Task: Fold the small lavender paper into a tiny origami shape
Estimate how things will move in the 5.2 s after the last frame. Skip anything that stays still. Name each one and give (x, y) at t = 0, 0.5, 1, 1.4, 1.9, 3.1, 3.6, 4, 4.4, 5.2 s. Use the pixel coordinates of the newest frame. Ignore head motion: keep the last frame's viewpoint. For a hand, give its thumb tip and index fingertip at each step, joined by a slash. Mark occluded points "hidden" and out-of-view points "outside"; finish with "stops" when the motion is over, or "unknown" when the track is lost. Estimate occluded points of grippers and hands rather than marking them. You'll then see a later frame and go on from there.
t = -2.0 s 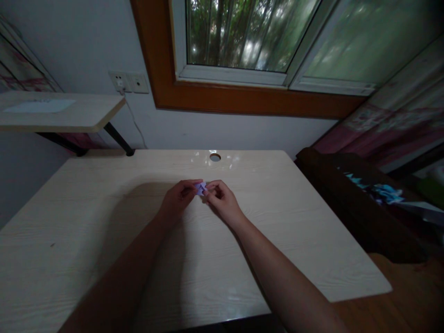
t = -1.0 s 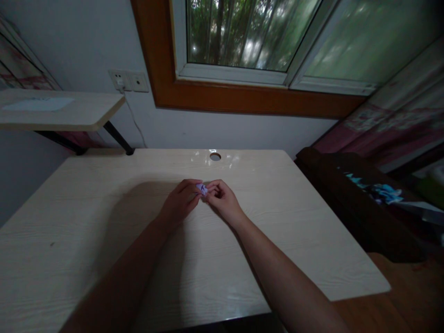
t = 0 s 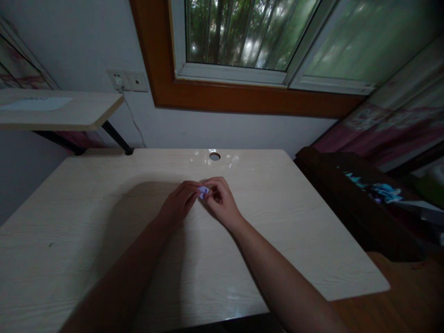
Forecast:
left hand: (198, 195)/(201, 194) (197, 194)/(200, 192) (201, 195)/(196, 183) (198, 195)/(199, 187) (194, 195)/(198, 189) stops

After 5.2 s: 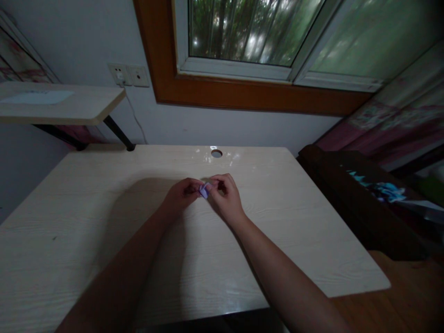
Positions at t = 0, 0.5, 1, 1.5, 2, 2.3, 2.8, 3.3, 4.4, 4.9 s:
right hand: (209, 186)/(211, 180) (209, 188)/(214, 183) (208, 189)/(211, 187) (204, 192)/(210, 188) (206, 193)/(205, 188) (208, 192)/(205, 188) (208, 189)/(206, 188) (208, 188)/(207, 186) (210, 188)/(210, 183) (209, 189)/(211, 183)

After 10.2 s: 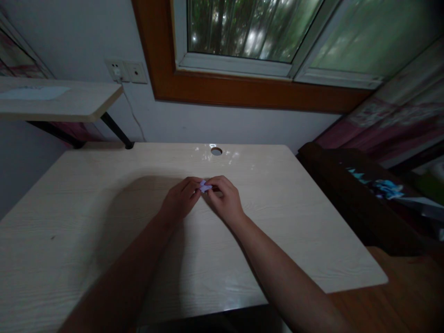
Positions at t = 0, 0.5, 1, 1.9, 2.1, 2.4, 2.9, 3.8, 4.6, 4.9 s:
left hand: (198, 190)/(203, 189) (200, 189)/(203, 187) (202, 191)/(202, 185) (202, 189)/(200, 187) (201, 191)/(203, 181) (199, 190)/(206, 186) (204, 196)/(208, 190) (202, 191)/(198, 185) (202, 196)/(205, 191) (205, 196)/(204, 193)
right hand: (210, 189)/(205, 187) (209, 188)/(206, 187) (210, 185)/(207, 183) (208, 187)/(211, 180) (207, 191)/(209, 182) (208, 189)/(210, 185) (209, 186)/(211, 185) (208, 192)/(203, 189) (212, 191)/(207, 191) (213, 190)/(209, 189)

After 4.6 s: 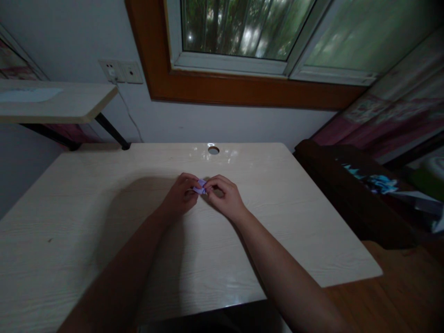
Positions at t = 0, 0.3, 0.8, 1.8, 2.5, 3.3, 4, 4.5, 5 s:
left hand: (199, 195)/(202, 191) (202, 195)/(201, 192) (197, 190)/(197, 188) (196, 187)/(195, 181) (196, 187)/(196, 181) (195, 186)/(195, 181) (192, 184)/(192, 180) stops
right hand: (209, 191)/(204, 190) (210, 189)/(206, 188) (207, 189)/(204, 180) (207, 187)/(207, 178) (203, 189)/(204, 181) (204, 189)/(202, 182) (202, 191)/(199, 186) (197, 200)/(196, 193) (197, 200)/(196, 193)

